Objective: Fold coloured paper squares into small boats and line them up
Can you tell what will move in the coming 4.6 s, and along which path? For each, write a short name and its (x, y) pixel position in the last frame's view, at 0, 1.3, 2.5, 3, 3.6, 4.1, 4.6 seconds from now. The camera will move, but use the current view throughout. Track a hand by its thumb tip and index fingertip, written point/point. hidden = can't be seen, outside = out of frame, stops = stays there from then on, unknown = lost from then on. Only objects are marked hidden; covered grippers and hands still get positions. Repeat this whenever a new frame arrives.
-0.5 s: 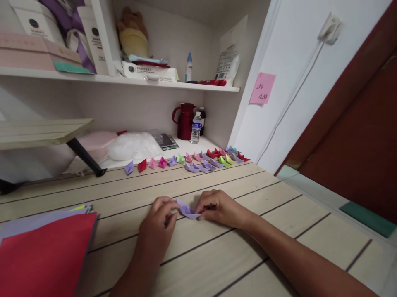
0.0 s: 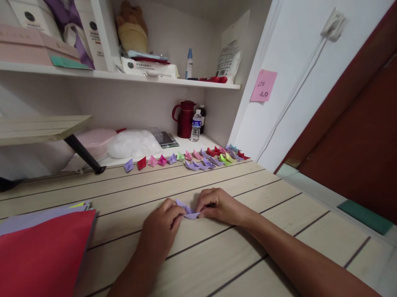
purple paper boat: (188, 211) (182, 206) (175, 176) stops
left hand: (178, 215)/(186, 217) (165, 201)/(165, 202) unknown
right hand: (196, 217)/(195, 218) (191, 210)/(194, 209) (208, 163)/(204, 162) (215, 165)/(212, 162) (198, 165)/(196, 163) (193, 167)/(194, 166) (193, 170)/(195, 167)

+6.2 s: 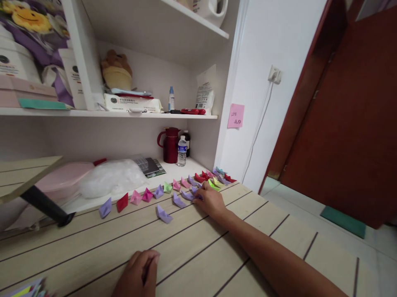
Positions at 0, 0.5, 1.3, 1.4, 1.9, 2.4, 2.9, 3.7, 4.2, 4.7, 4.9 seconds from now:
purple paper boat: (164, 215) (164, 215) (164, 215) (164, 215) (164, 215) (164, 215) (164, 217) (170, 203) stops
right hand: (195, 201)/(196, 197) (192, 199)/(195, 199) (187, 208)/(187, 202) (185, 210)/(185, 204) (185, 209)/(187, 203) (184, 207)/(185, 200) (171, 232)/(170, 218) (174, 211)/(174, 210) (174, 210)/(175, 209) stops

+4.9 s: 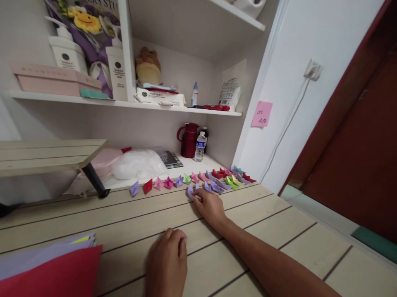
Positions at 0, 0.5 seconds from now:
right hand: (195, 198)/(194, 196) (196, 230)/(192, 227)

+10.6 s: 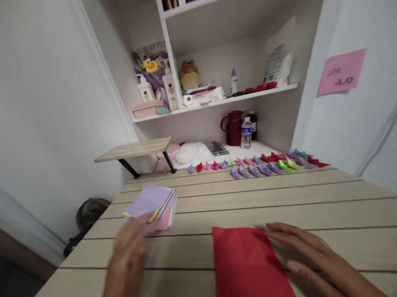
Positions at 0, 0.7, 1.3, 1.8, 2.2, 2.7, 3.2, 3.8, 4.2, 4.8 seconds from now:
red paper square: (248, 264) (230, 269) stops
left hand: (149, 239)/(160, 221) (131, 200)/(136, 207) (134, 200)/(145, 201) (154, 223)/(156, 204) (153, 222)/(155, 205) (148, 209)/(156, 205) (149, 214)/(156, 206) (148, 215)/(155, 207) (147, 212)/(154, 207) (143, 206)/(148, 216)
right hand: (290, 267)/(268, 236) (181, 220)/(174, 215) (177, 212)/(173, 213) (177, 220)/(172, 223) (171, 214)/(164, 215) (168, 218)/(162, 214) (176, 219)/(166, 224) (178, 214)/(170, 217) (179, 218)/(167, 217) (176, 223)/(165, 220)

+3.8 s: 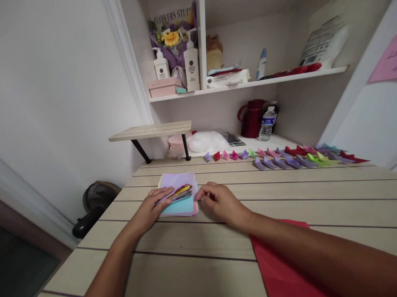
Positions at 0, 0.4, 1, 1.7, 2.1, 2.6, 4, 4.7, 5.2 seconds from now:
red paper square: (285, 264) (285, 264) (285, 264) (285, 264) (285, 264) (285, 264) (285, 264) outside (316, 271)
left hand: (171, 199)/(175, 191) (170, 196)/(174, 191) (166, 189)/(169, 200) (176, 211)/(176, 189) (135, 180)/(142, 175) (160, 173)/(165, 176) (180, 225)/(192, 203) unknown
right hand: (204, 200)/(196, 202) (204, 203)/(191, 202) (201, 209)/(188, 205) (192, 184)/(192, 185) (200, 171)/(201, 171) (188, 174)/(190, 172) (256, 181)/(239, 169) outside outside/(376, 290)

